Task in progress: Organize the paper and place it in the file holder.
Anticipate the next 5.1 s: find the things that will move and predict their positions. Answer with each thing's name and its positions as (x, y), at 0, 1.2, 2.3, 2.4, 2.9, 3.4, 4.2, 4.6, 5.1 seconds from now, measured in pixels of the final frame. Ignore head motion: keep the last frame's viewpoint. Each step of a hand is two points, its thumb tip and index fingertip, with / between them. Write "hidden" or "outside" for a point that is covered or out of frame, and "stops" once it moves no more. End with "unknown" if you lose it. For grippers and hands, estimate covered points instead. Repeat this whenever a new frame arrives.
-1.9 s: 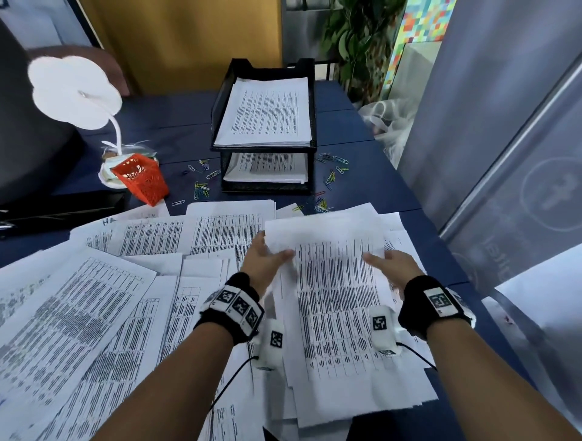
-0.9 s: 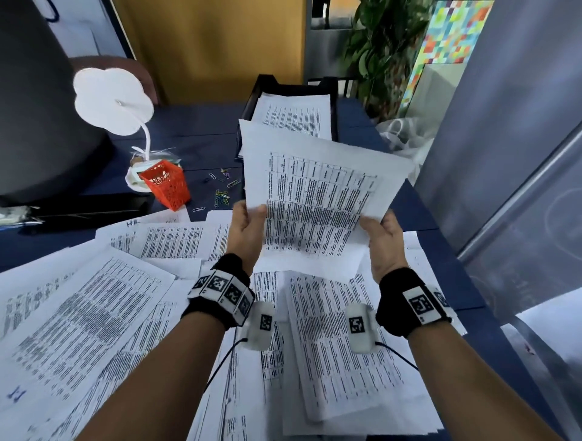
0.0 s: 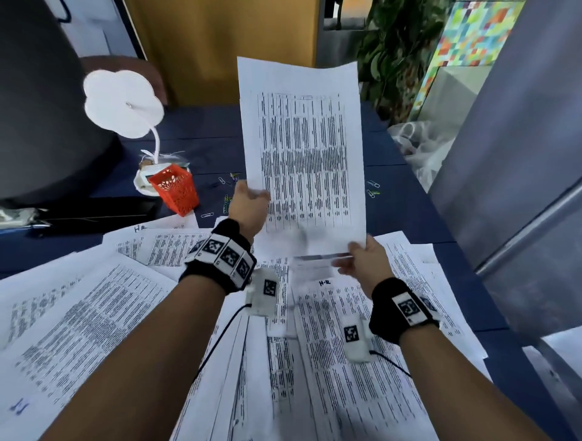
stack of printed sheets: (303, 159) (296, 124) (313, 132) (313, 132) (313, 132) (313, 132) (313, 132) hidden hidden
paper stack marked HR: (355, 359) (355, 359) (365, 360) (360, 353) (340, 257) (328, 225) (310, 201) (301, 162) (314, 109)
left hand: (263, 192)/(257, 190) (262, 273)/(251, 244) (314, 285)/(314, 279) (310, 277)/(311, 273) (304, 236)/(287, 227) (286, 223)/(278, 220) (275, 218)/(272, 224) (264, 203)/(255, 201) (266, 233)/(252, 216)
right hand: (352, 245)/(347, 241) (330, 155)/(331, 156) (389, 283)/(410, 268) (387, 278)/(415, 270) (400, 221)/(401, 228) (382, 230)/(391, 219) (352, 257)/(350, 251) (349, 221)/(345, 219) (349, 167)/(355, 159)

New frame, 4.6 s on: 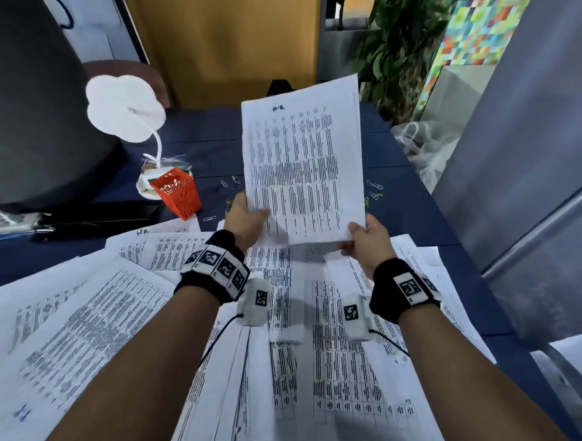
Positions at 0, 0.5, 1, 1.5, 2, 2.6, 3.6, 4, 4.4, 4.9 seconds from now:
paper stack marked HR: (303, 166) (316, 112) (303, 133) stops
paper stack marked IT at the bottom: (89, 338) (89, 338) (89, 338) (89, 338) (89, 338) (118, 337) (160, 361) (170, 377) (159, 359) (167, 312)
left hand: (266, 207)/(257, 205) (269, 237)/(254, 220) (261, 288)/(249, 255) (262, 284)/(250, 252) (214, 280)/(204, 260) (119, 300)/(80, 282) (131, 279)/(130, 284) (123, 297)/(117, 304) (137, 292)/(127, 294) (123, 278)/(118, 271)
right hand: (352, 225)/(348, 223) (351, 170)/(357, 162) (343, 165)/(340, 156) (331, 179)/(333, 175) (282, 267)/(281, 270) (258, 278)/(266, 272) (222, 293)/(219, 288) (222, 301)/(214, 289) (215, 284)/(212, 274) (215, 295)/(229, 284)

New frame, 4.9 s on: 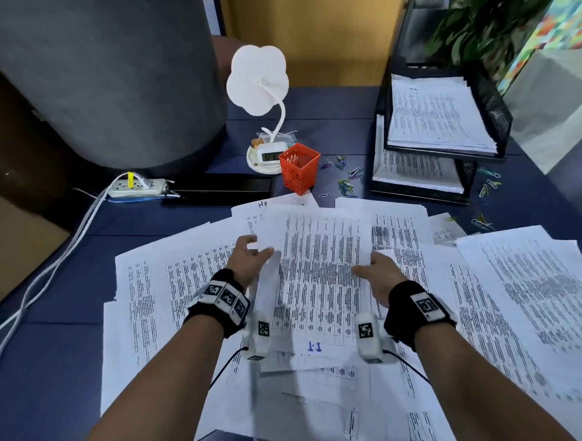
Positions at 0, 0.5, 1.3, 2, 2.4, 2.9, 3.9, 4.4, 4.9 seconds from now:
paper stack marked IT at the bottom: (316, 280) (320, 292) (310, 282) (295, 154) (300, 194) (302, 182) (373, 187) (409, 242) (434, 196)
left hand: (271, 245)/(259, 238) (261, 266)/(256, 258) (271, 254)/(268, 250) (235, 166)/(232, 163) (251, 197)/(247, 183) (263, 198)/(252, 184) (333, 187)/(330, 183) (372, 229)/(357, 221) (394, 228)/(387, 222)
right hand: (356, 269)/(361, 260) (361, 275)/(375, 269) (356, 276)/(365, 266) (348, 186)/(354, 178) (349, 209)/(351, 205) (351, 205)/(361, 180) (421, 243)/(431, 232) (465, 281)/(455, 273) (476, 228)/(464, 220)

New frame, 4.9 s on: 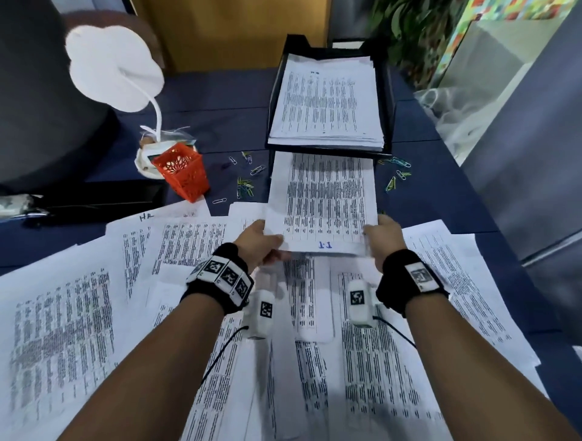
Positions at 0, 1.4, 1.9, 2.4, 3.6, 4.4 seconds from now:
paper stack marked IT at the bottom: (323, 198) (322, 166) (316, 176) stops
paper stack marked IT at the top: (214, 377) (214, 377) (214, 377) (210, 374) (254, 342) (199, 170)
left hand: (280, 238)/(276, 231) (289, 243)/(277, 208) (240, 258)/(229, 239) (185, 311)/(158, 267) (194, 284)/(180, 268) (80, 172)/(73, 156)
right hand: (367, 231)/(359, 222) (361, 188)/(367, 183) (327, 250)/(326, 251) (266, 302)/(274, 300) (289, 298)/(289, 278) (250, 199)/(247, 185)

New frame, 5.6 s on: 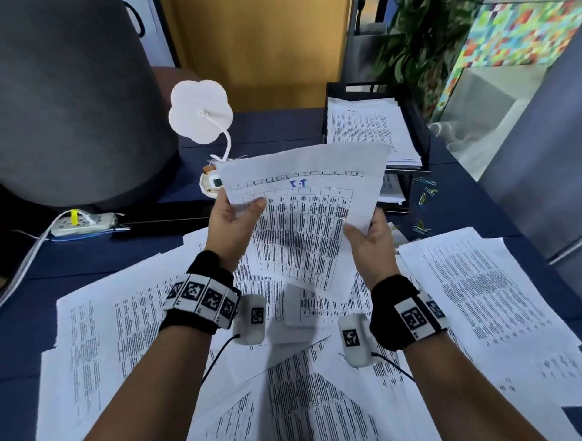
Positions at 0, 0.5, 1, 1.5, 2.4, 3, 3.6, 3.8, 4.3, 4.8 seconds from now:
paper stack marked IT at the top: (302, 221) (323, 222) (353, 171) (385, 132) (372, 128) stops
thick stack of printed tables: (318, 305) (318, 305) (318, 305) (318, 305) (318, 305) (318, 305) (373, 272) (369, 264) (354, 207) (352, 217)
left hand: (263, 202)/(253, 181) (278, 241)/(277, 242) (306, 207)/(303, 205) (333, 169)/(329, 152) (338, 154)/(329, 155) (311, 239)/(300, 224) (296, 276)/(287, 271) (294, 275)/(297, 268) (279, 217)/(269, 212) (291, 207)/(276, 191)
right hand: (344, 226)/(350, 205) (344, 281)/(343, 272) (387, 250)/(384, 242) (423, 183)/(418, 177) (416, 151)/(421, 148) (387, 247)/(388, 245) (385, 285)/(379, 276) (375, 276)/(375, 269) (361, 227)/(364, 209) (363, 215)/(366, 196)

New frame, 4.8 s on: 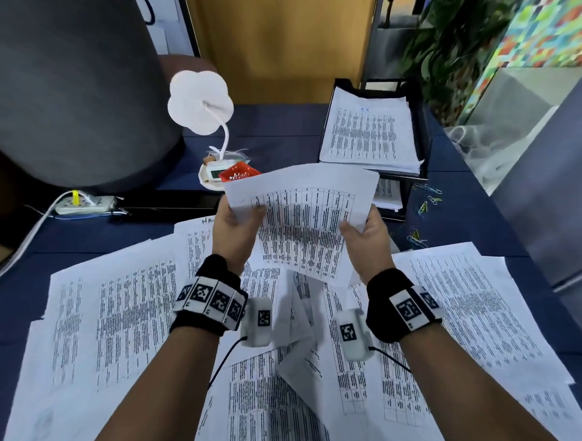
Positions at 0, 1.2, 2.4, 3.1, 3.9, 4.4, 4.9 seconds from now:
thick stack of printed tables: (303, 225) (360, 225) (360, 191) stops
loose bundle of printed sheets: (473, 309) (473, 309) (473, 309) (473, 309) (490, 309) (498, 316) (469, 325)
left hand: (265, 207)/(252, 189) (316, 250)/(311, 246) (331, 263)/(306, 233) (324, 270)/(311, 232) (389, 275)/(376, 263) (416, 278)/(401, 277) (393, 284)/(377, 254)
right hand: (341, 221)/(347, 202) (399, 262)/(393, 260) (394, 203)/(404, 200) (403, 218)/(400, 217) (489, 289)/(498, 289) (482, 302)/(482, 292) (472, 294)/(491, 292)

